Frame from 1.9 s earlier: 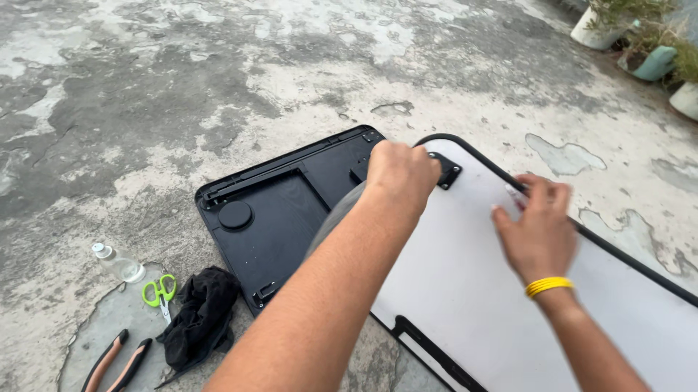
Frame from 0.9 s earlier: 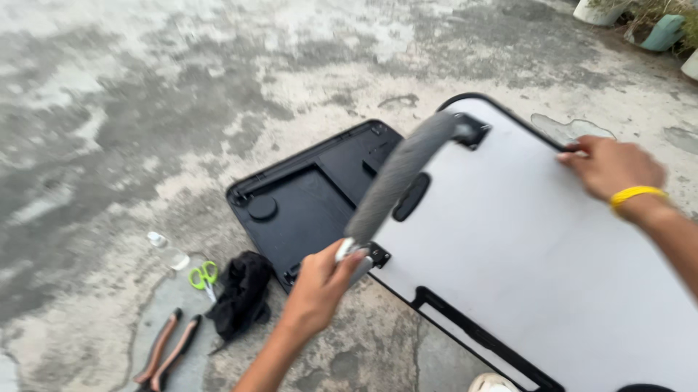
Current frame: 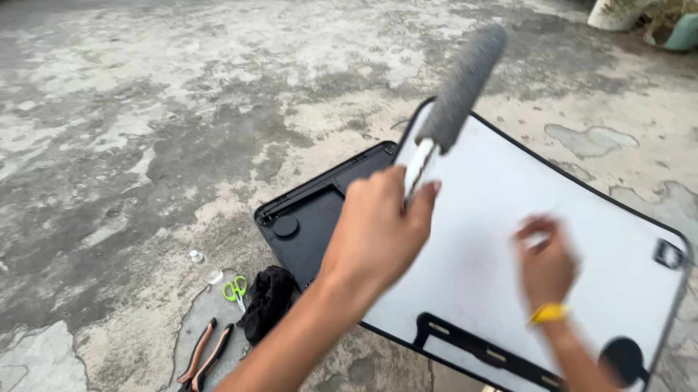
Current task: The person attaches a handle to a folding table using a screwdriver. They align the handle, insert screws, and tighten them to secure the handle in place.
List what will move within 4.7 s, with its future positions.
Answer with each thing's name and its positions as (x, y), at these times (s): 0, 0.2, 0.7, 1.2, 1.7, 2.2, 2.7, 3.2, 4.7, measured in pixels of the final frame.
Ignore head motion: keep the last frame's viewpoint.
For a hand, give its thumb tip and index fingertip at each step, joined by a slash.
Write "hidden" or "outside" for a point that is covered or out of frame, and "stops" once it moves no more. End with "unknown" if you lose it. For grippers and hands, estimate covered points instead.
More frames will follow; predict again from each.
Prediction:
white folding table with foam-padded tubular leg: (513, 256) (495, 275) (461, 305) (490, 333) (530, 307) (509, 290) (459, 278) (460, 252) (511, 280)
small red screwdriver with amber handle: (537, 240) (504, 278) (413, 382) (475, 355) (555, 321) (491, 285) (439, 274) hidden hidden
left hand: (428, 189)/(420, 213) (429, 162)/(415, 190) (417, 162)/(415, 167) (411, 112)/(425, 136) (455, 107)/(466, 134) (329, 184)/(335, 187) (345, 201)/(315, 194) (344, 248)/(301, 233) (399, 234)/(381, 206)
right hand: (516, 233)/(529, 223) (395, 343)/(420, 293) (429, 373)/(399, 341) (498, 388)/(459, 363) (583, 341)/(529, 312) (529, 277)/(493, 279) (467, 269)/(439, 272) (467, 236)/(445, 237) (509, 265)/(500, 241)

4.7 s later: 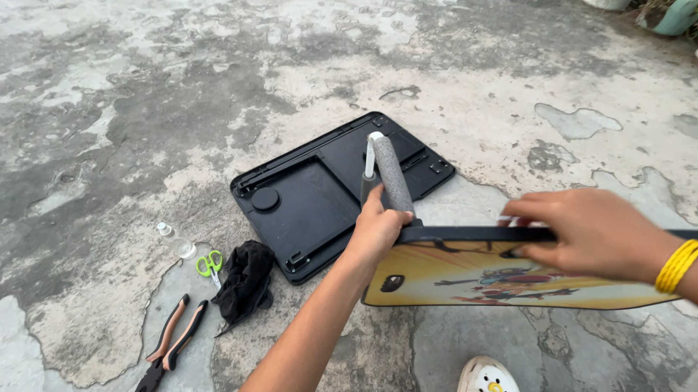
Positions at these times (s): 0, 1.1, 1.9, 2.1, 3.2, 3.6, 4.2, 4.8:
white folding table with foam-padded tubular leg: (529, 267) (495, 282) (498, 300) (497, 303) (505, 305) (509, 302) (475, 311) (494, 296)
small red screwdriver with amber handle: hidden (459, 268) (447, 276) (442, 278) hidden hidden hidden (463, 270)
left hand: (409, 213)/(386, 182) (426, 234)/(410, 226) (429, 249)/(411, 255) (428, 249)/(412, 255) (419, 243)/(404, 245) stops
right hand: (530, 251)/(518, 225) (487, 278)/(465, 269) (463, 284)/(465, 276) (464, 281)/(452, 274) (447, 265)/(462, 259) (441, 263)/(444, 256) (449, 294)/(449, 296) (466, 266)/(453, 256)

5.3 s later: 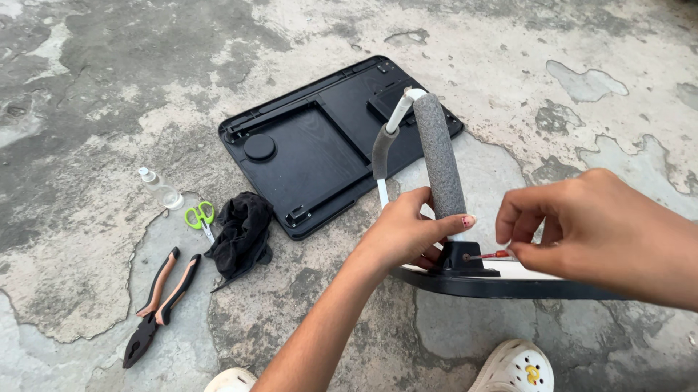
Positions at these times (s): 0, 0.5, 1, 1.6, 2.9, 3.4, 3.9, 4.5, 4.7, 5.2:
white folding table with foam-padded tubular leg: (534, 280) (544, 292) (561, 362) (527, 337) (531, 338) (549, 325) (557, 339) (553, 327) (552, 323) (549, 321)
small red screwdriver with amber handle: (506, 254) (515, 282) (525, 311) (533, 336) (518, 342) (505, 344) (508, 355) (540, 344) (532, 346) (516, 351)
left hand: (474, 220)/(449, 214) (474, 223)/(448, 214) (489, 302)/(462, 273) (495, 304)/(456, 279) (496, 303)/(456, 285) (497, 304)/(456, 284) (500, 312)/(465, 286) (485, 314)/(457, 282) (484, 311)/(458, 278) (481, 309)/(463, 272)
right hand: (527, 252)/(516, 249) (512, 265)/(518, 257) (506, 329)/(528, 315) (533, 348)/(558, 350) (535, 358)/(540, 351) (555, 363)/(561, 352) outside/(536, 370) (556, 359)/(541, 343) (547, 362)/(530, 342) (542, 378)/(537, 355)

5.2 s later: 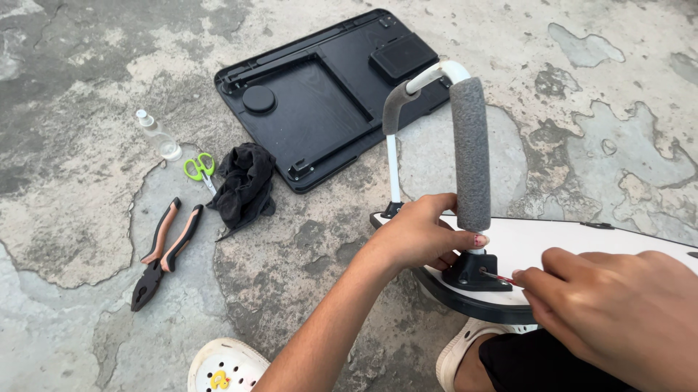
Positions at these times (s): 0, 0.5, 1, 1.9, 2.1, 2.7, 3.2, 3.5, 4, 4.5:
white folding table with foam-padded tubular leg: (545, 253) (549, 257) (550, 273) (600, 232) (591, 234) (592, 261) (606, 267) (648, 199) outside (513, 103)
small red screwdriver with amber handle: (513, 282) (516, 276) (546, 244) (553, 170) (561, 118) (437, 145) (479, 108) outside hidden outside
left hand: (484, 243)/(465, 215) (480, 241)/(464, 217) (480, 235)/(458, 224) (478, 160)/(452, 162) (473, 163)/(445, 155) (516, 254)/(423, 262) (543, 270)/(501, 242) (608, 164)/(586, 126) outside outside
right hand: (536, 302)/(531, 285) (536, 297)/(535, 280) (532, 260)/(520, 241) (557, 244)/(524, 184) (556, 179)/(532, 132) (478, 141)/(443, 140) (519, 107)/(486, 108) outside outside outside

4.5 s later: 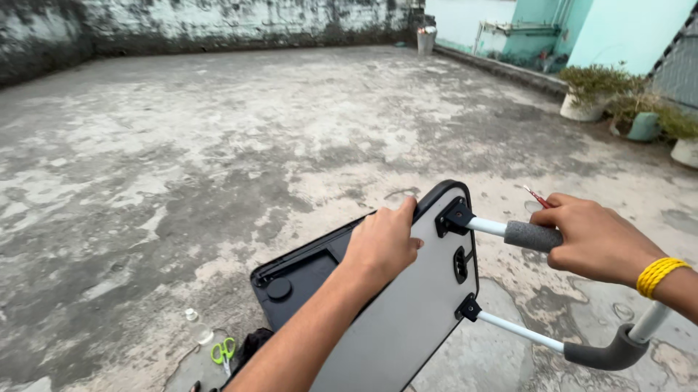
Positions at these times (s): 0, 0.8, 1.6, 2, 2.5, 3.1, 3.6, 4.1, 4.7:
white folding table with foam-padded tubular leg: (382, 321) (446, 345) (393, 385) (366, 360) outside outside (348, 375) (353, 362) (357, 366)
small red screwdriver with amber handle: (543, 203) (601, 285) (594, 288) (610, 257) (502, 286) (489, 311) (464, 286) (476, 296) (468, 294)
left hand: (420, 244)/(408, 215) (488, 283)/(493, 261) (396, 358)/(397, 322) (368, 327)/(385, 283) outside/(299, 329) (306, 391)/(296, 370) (426, 307)/(424, 279) (416, 298)/(412, 277) (410, 306)/(412, 290)
right hand: (562, 257)/(540, 233) (599, 327)/(589, 303) (573, 327)/(581, 309) (579, 305)/(586, 282) (485, 332)/(499, 313) (475, 354)/(491, 337) (463, 311)/(472, 282) (467, 293)/(472, 293) (462, 289)/(468, 294)

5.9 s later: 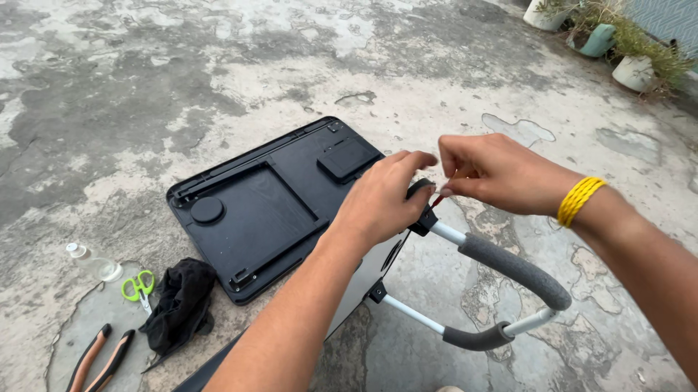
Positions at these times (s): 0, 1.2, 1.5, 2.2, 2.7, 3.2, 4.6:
small red screwdriver with amber handle: (444, 194) (460, 175) (460, 183) (453, 175) (454, 178) (453, 177) (442, 176)
left hand: (434, 189)/(434, 162) (463, 193)/(458, 181) (455, 188)/(452, 177) (461, 202)/(452, 185) (459, 197)/(452, 185) (458, 192)/(454, 180) (456, 197)/(445, 181)
right hand: (437, 186)/(462, 179) (468, 163)/(452, 141) (472, 163)/(450, 153) (453, 174)/(460, 160) (464, 161)/(453, 146) (465, 155)/(443, 142) (445, 177)/(433, 166)

